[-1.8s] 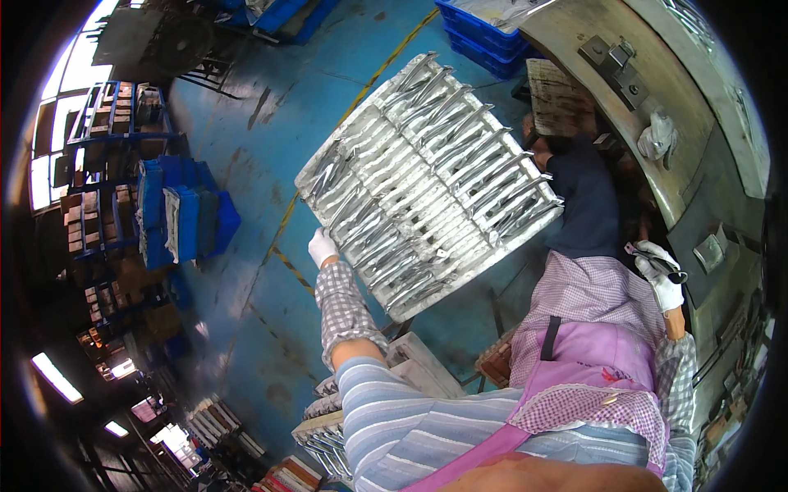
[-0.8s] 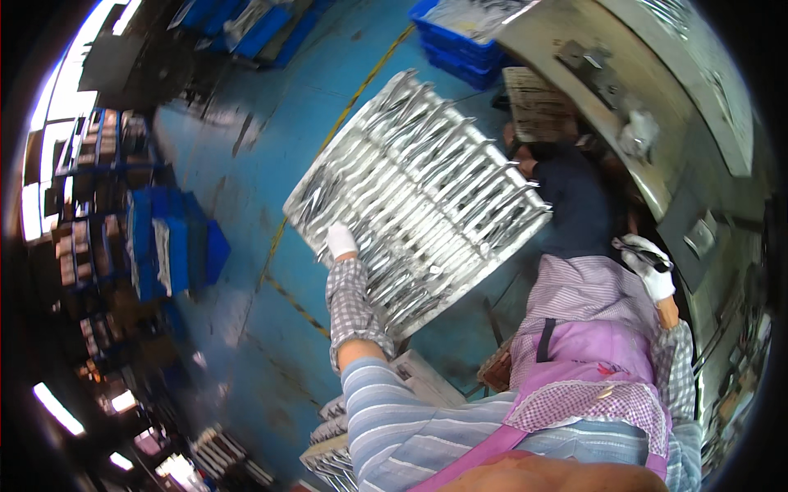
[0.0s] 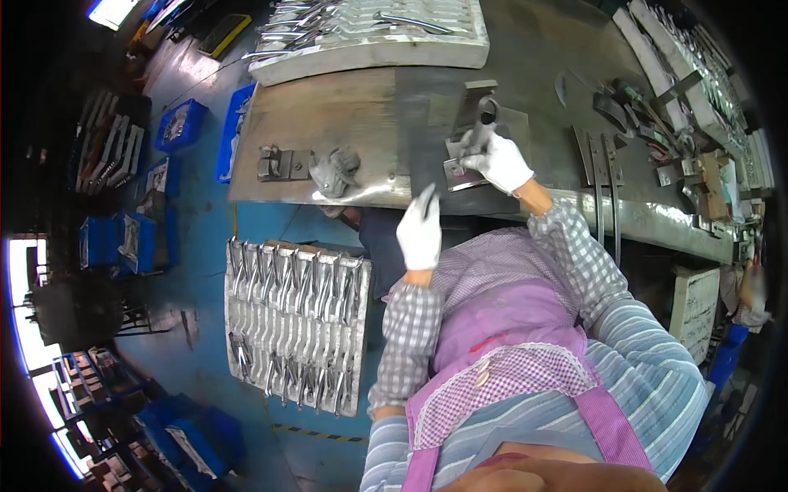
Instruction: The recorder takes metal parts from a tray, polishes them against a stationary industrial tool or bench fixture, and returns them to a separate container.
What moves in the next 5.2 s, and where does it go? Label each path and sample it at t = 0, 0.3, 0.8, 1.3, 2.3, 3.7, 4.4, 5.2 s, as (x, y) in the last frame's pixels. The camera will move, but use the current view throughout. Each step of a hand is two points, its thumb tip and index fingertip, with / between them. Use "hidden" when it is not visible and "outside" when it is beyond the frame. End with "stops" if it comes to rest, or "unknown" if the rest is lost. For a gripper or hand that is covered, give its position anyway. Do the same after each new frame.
polished metal handle with tubular end: (480, 130) (466, 144) (465, 145) (384, 249) (240, 339) hidden hidden hidden
polished metal handle with tubular end: hidden hidden hidden hidden hidden (474, 133) (468, 142) (309, 309)
small thin metal gauge: (428, 203) (446, 174) (447, 174) (432, 177) (400, 184) (451, 170) (450, 174) hidden
left hand: (435, 202)/(431, 190) (457, 175)/(442, 173) (460, 175)/(443, 179) (404, 258)/(389, 234) (244, 339)/(241, 340) (462, 170)/(450, 168) (462, 173)/(450, 172) (325, 310)/(312, 302)
right hand: (466, 162)/(469, 144) (487, 179)/(486, 166) (486, 172)/(490, 162) (402, 244)/(381, 252) (404, 179)/(391, 179) (496, 163)/(493, 146) (487, 175)/(492, 160) (385, 276)/(373, 264)

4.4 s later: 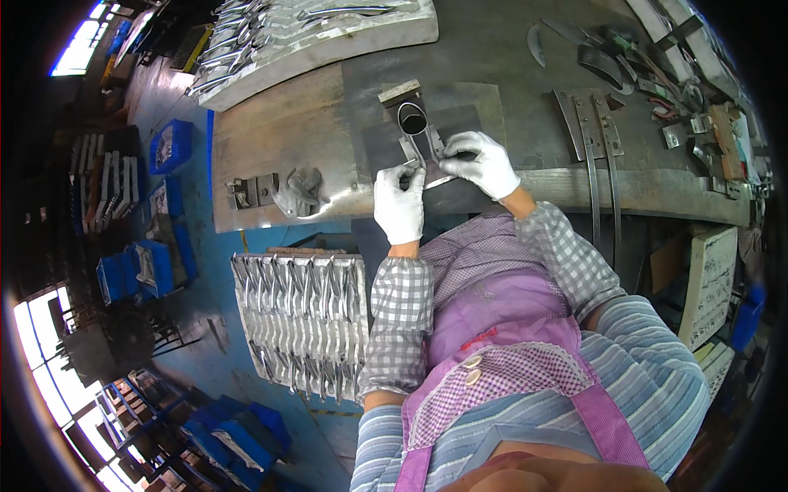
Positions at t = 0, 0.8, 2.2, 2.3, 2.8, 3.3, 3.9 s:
polished metal handle with tubular end: (420, 138) (311, 319) hidden hidden hidden hidden hidden
polished metal handle with tubular end: hidden hidden (265, 357) (269, 363) (261, 356) (448, 157) (436, 131)
small thin metal gauge: (409, 176) hidden (364, 180) (358, 183) (353, 210) (399, 242) (410, 173)
left hand: (421, 172)/(409, 173) (324, 318)/(312, 313) (271, 358)/(270, 356) (272, 369)/(269, 366) (275, 367)/(271, 369) (406, 242)/(400, 227) (425, 168)/(408, 170)
right hand: (446, 171)/(448, 154) (362, 288)/(350, 279) (361, 178)/(355, 173) (354, 182)/(348, 178) (347, 214)/(343, 207) (425, 184)/(428, 170) (457, 159)/(452, 137)

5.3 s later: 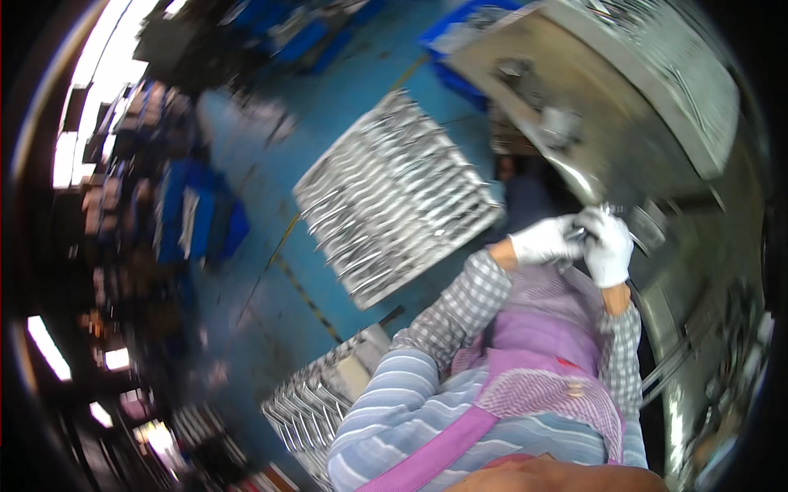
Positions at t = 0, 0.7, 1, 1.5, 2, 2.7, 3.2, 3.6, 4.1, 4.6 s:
polished metal handle with tubular end: (584, 232) (326, 200) hidden hidden hidden hidden hidden hidden hidden hidden
polished metal handle with tubular end: (318, 187) (318, 187) (315, 183) (295, 183) (561, 225) (670, 216) (659, 213) (667, 213) (701, 277) (744, 340)
small thin metal gauge: hidden (577, 200) (577, 199) (575, 197) (593, 202) (618, 211) (613, 217) (620, 213) (601, 220) hidden
left hand: (584, 244)/(589, 234) (328, 197)/(327, 195) (324, 185)/(320, 181) (291, 187)/(291, 186) (533, 222)/(549, 224) (618, 215)/(616, 207) (621, 224)/(615, 215) (629, 222)/(623, 210) (610, 224)/(604, 218) (633, 393)/(629, 376)
right hand: (594, 235)/(581, 222) (581, 199)/(570, 186) (579, 198)/(570, 186) (579, 198)/(565, 186) (551, 227)/(551, 208) (641, 218)/(651, 211) (639, 249)/(647, 239) (646, 243)/(652, 238) (677, 264)/(677, 261) (736, 324)/(737, 322)

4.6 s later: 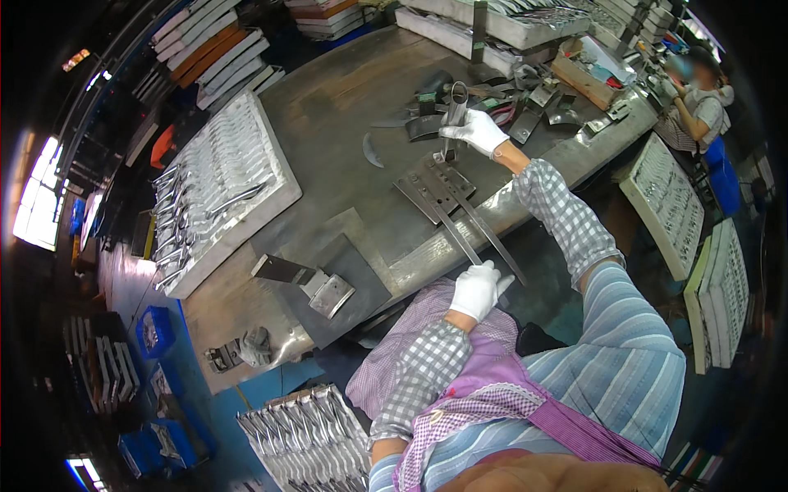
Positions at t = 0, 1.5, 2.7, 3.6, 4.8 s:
polished metal handle with tubular end: (453, 118) (409, 143) (403, 154) (403, 154) (317, 266)
long flat steel lever: (485, 230) (485, 230) (466, 220) (469, 209) (465, 213)
left hand: (510, 279)/(491, 285) (447, 221)/(430, 191) (463, 248)/(441, 213) (450, 223)/(419, 191) (343, 331)/(334, 324)
right hand: (441, 132)/(443, 126) (414, 172)/(410, 161) (479, 248)/(473, 243) (494, 235)/(489, 233) (319, 291)/(318, 275)

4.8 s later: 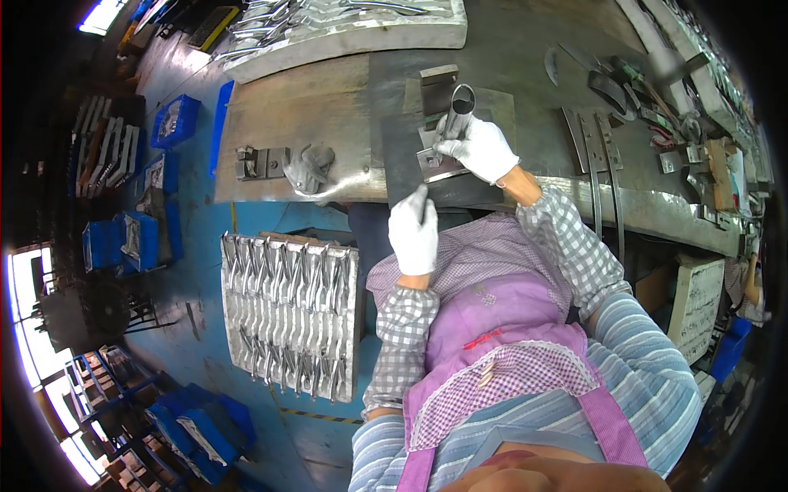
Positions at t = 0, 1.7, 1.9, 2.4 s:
polished metal handle with tubular end: (454, 121) (445, 126) (446, 128) (436, 126)
small thin metal gauge: (424, 205) (418, 166) stops
left hand: (429, 203)/(423, 189) (429, 164)/(419, 162) (426, 166)/(417, 163) (435, 164)/(421, 156)
right hand: (436, 146)/(442, 130) (458, 158)/(461, 146) stops

